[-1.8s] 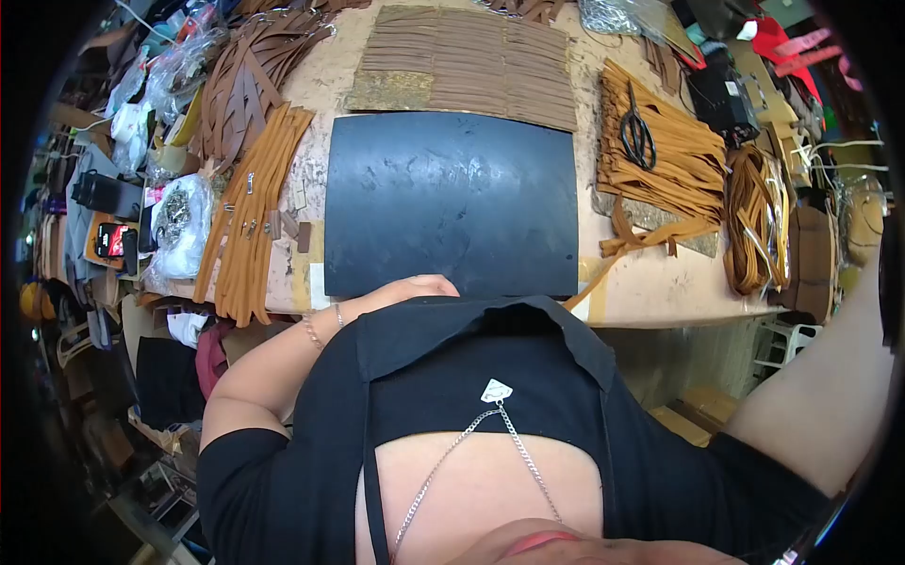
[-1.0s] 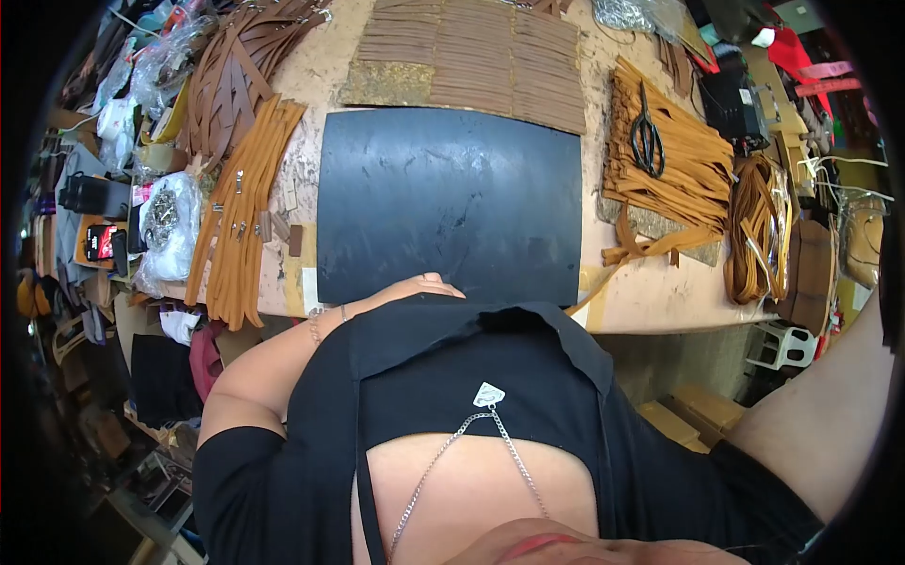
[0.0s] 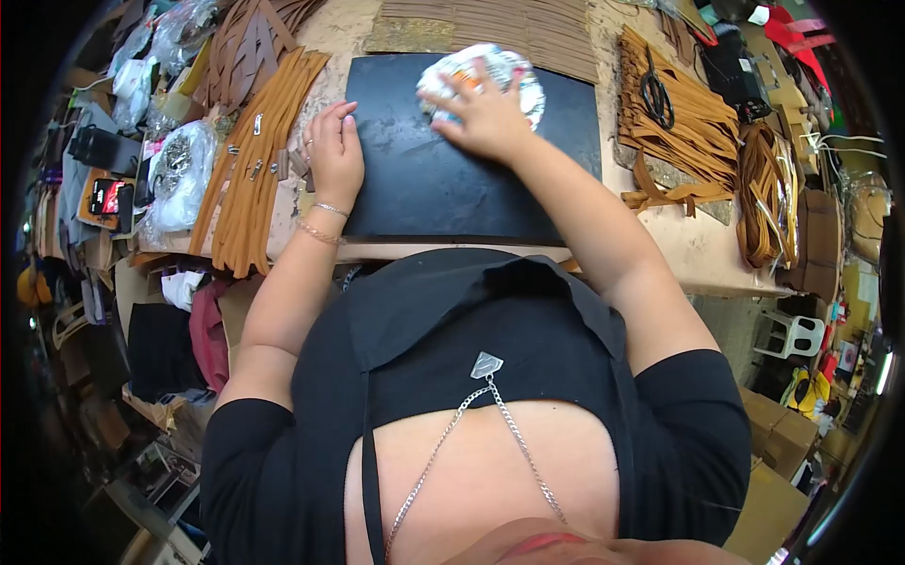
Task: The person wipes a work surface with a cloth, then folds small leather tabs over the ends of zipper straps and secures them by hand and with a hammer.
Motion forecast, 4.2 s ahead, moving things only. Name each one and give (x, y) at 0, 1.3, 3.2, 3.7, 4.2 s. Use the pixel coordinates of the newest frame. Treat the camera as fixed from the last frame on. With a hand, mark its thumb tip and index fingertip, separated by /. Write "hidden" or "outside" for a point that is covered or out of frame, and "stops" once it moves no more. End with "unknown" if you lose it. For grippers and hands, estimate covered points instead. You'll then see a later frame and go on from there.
white patterned cloth: (481, 88) (604, 204) hidden hidden hidden
left hand: (351, 121)/(353, 105) (366, 121)/(357, 102) (382, 133)/(369, 117) unknown
right hand: (429, 134)/(415, 104) (598, 238)/(575, 217) unknown

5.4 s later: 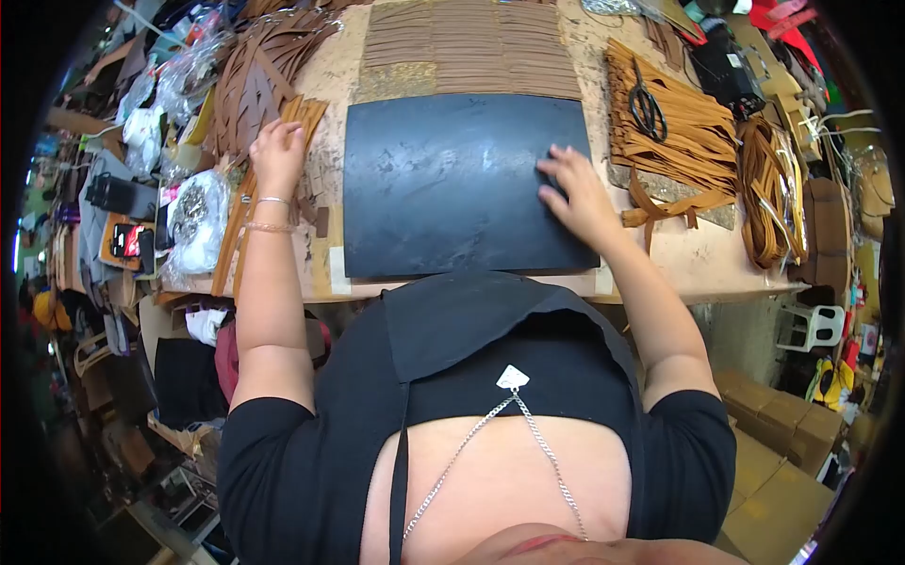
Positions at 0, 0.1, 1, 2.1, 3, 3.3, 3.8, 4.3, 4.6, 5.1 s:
wooden-handled hammer: hidden hidden hidden hidden (504, 192) (598, 167) (610, 178) stops
tan zipper strap: hidden hidden (262, 188) (399, 182) (420, 185) (420, 185) (410, 191) (420, 213) (416, 226) (439, 216)
small stack of brown leather tabs: (314, 218) (314, 218) (314, 218) (314, 218) (314, 218) (306, 216) (294, 214) (282, 200) (333, 188) (476, 166)
left hand: (301, 131)/(292, 124) (275, 145)/(269, 143) (271, 127)/(270, 139) (365, 15)/outside (404, 192)/(402, 165) (324, 219)/(300, 194) (272, 215)/(273, 195) (287, 203)/(269, 203) (412, 161)/(408, 141) (493, 177)/(495, 173)
right hand: (543, 193)/(542, 165) (533, 215)/(535, 184) (391, 203)/(376, 177) (494, 214)/(488, 177) (537, 220)/(512, 186) (598, 190)/(602, 159) (516, 204)/(501, 191) (534, 219)/(516, 206) (502, 201)/(500, 176) (507, 180)/(507, 164)

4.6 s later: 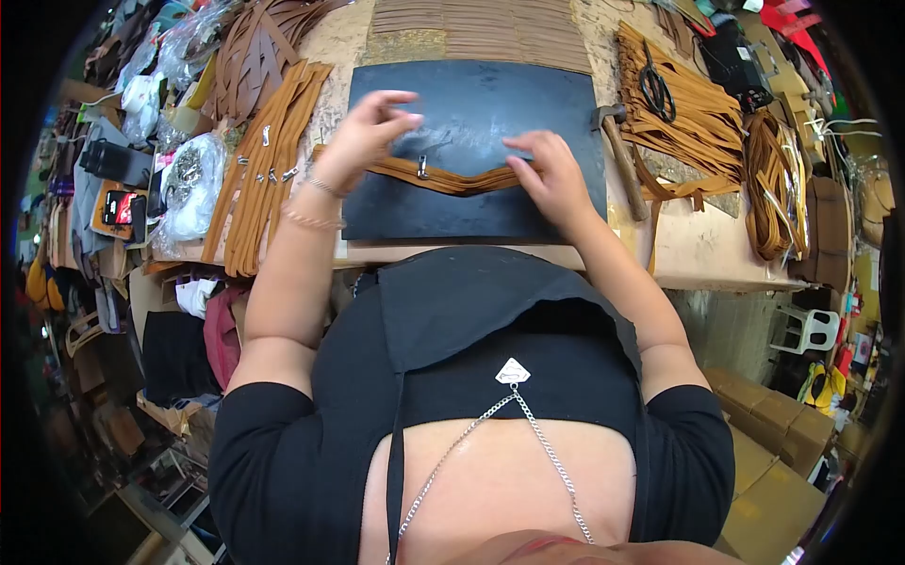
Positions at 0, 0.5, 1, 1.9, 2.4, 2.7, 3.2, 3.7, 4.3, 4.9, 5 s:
tan zipper strap: (423, 175) (451, 158) (451, 158) (426, 162) stops
small stack of brown leather tabs: (336, 144) (487, 122) (473, 116) stops
small brown leather tab: hidden (510, 134) (569, 141) (527, 175) (527, 176) (525, 175) (525, 175) (515, 178) (515, 178) (522, 181) (527, 179)
left hand: (419, 117)/(415, 100) (502, 139)/(504, 136) (510, 170)/(525, 140) (505, 209)/(520, 178) unknown
right hand: (511, 164)/(509, 138) (517, 142)/(516, 128) (569, 145)/(578, 146) (538, 169)/(539, 162) (531, 173)/(538, 171) (529, 174)/(537, 171) (542, 183)/(538, 179) (522, 180)/(528, 177) (524, 181)/(522, 175) (534, 187)/(529, 174) (544, 184)/(542, 172)

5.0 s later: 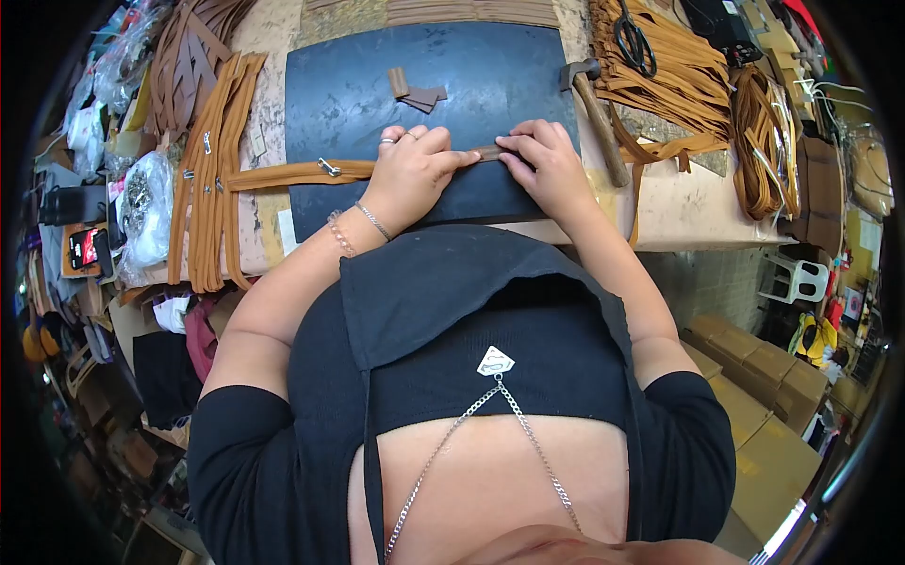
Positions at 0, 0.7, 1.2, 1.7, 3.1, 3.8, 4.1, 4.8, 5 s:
tan zipper strap: (355, 171) (351, 170) (350, 169) (355, 167) (346, 170) (139, 197) (270, 174) stops
bundle of tan zipper straps: (213, 168) (213, 168) (213, 168) (213, 168) (213, 168) (213, 168) (197, 164) (213, 114) (302, 55)
small brown leather tab: (489, 153) (474, 155) (473, 157) (484, 154) (471, 148) (89, 90) (265, 66) (265, 66) hidden
left hand: (452, 166)/(475, 157) (454, 168)/(464, 160) (453, 168)/(463, 160) (474, 158)/(465, 155) (440, 172)/(434, 166) (136, 205)/(159, 172) (259, 94)/(224, 83) (230, 60)/(226, 42) (309, 55)/(315, 25)
right hand: (508, 156)/(505, 143) (490, 155)/(485, 148) (484, 157)/(483, 153) (501, 154)/(507, 151) (587, 162)/(598, 117) (475, 156)/(457, 135) (474, 161)/(460, 157) (434, 106)/(420, 64) (381, 52)/outside

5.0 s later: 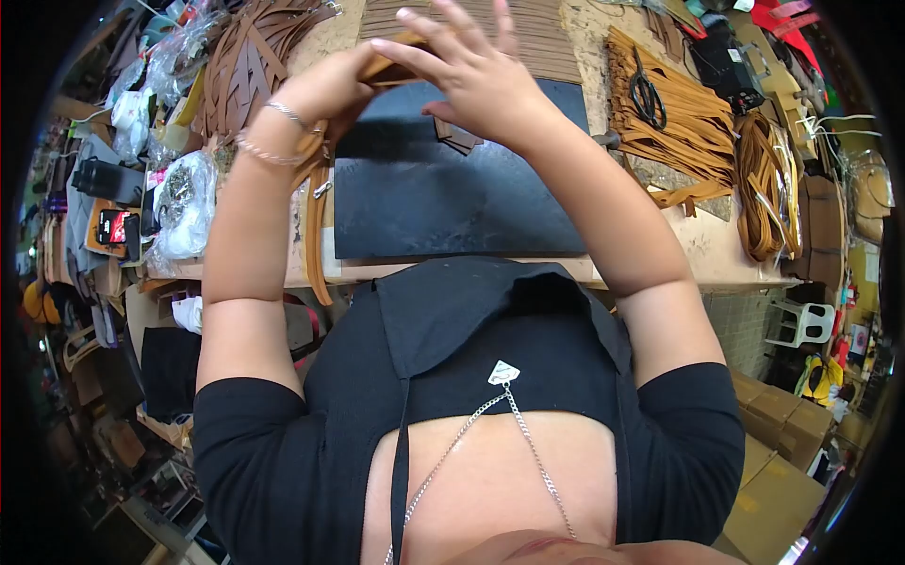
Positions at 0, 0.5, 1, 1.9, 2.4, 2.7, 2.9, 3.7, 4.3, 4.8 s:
tan zipper strap: (317, 195) (317, 195) (317, 195) (317, 195) (317, 195) (317, 195) (317, 195) (276, 168) (275, 193) (280, 196)
tan zipper strap: hidden hidden hidden (481, 98) (519, 101) (480, 163) (435, 181) (411, 187) stops
bundle of tan zipper straps: (361, 88) (432, 71) (428, 95) (447, 95) stops
left hand: (369, 89)/(376, 61) (338, 107)/(355, 67) (307, 155)/(294, 144) (472, 110)/(466, 97) (509, 105)/(490, 100) (465, 181)/(444, 173) (406, 184)/(389, 177) (273, 183)/(274, 164) (273, 191)/(276, 154) (468, 165)/(470, 156)
right hand: (437, 96)/(386, 33) (522, 73)/(506, 47) (532, 106)/(523, 71) (601, 182)/(599, 173) (468, 132)/(486, 90) (474, 147)/(460, 122) (473, 197)/(474, 204) (458, 128)/(441, 124) (467, 146)/(463, 128) (480, 173)/(477, 168)

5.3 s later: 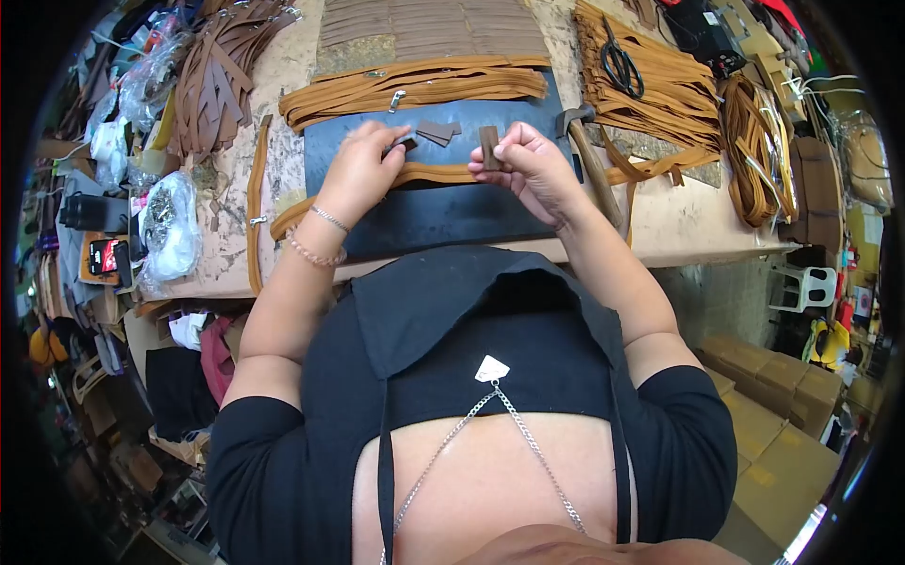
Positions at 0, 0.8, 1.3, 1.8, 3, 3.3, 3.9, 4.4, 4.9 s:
tan zipper strap: (412, 174) (371, 192) (372, 192) (364, 193) (363, 208) stops
small brown leather tab: (489, 147) (485, 175) (483, 177) (481, 177) (473, 180) (473, 186) (474, 182) (482, 182) (483, 181)
left hand: (407, 152)/(416, 133) (459, 205)/(475, 181) (460, 204)/(474, 182) (463, 198)/(475, 182) (463, 183)/(453, 182) (464, 188)/(461, 174) (461, 190)/(462, 184) (446, 193)/(469, 185) (446, 194)/(472, 184)
right hand: (493, 145)/(497, 147) (492, 173)/(497, 170) (488, 174)/(497, 171) (489, 173)/(503, 166) (482, 185)/(488, 180) (481, 191)/(489, 188) (484, 185)/(484, 179) (500, 187)/(496, 177) (492, 183)/(492, 174)

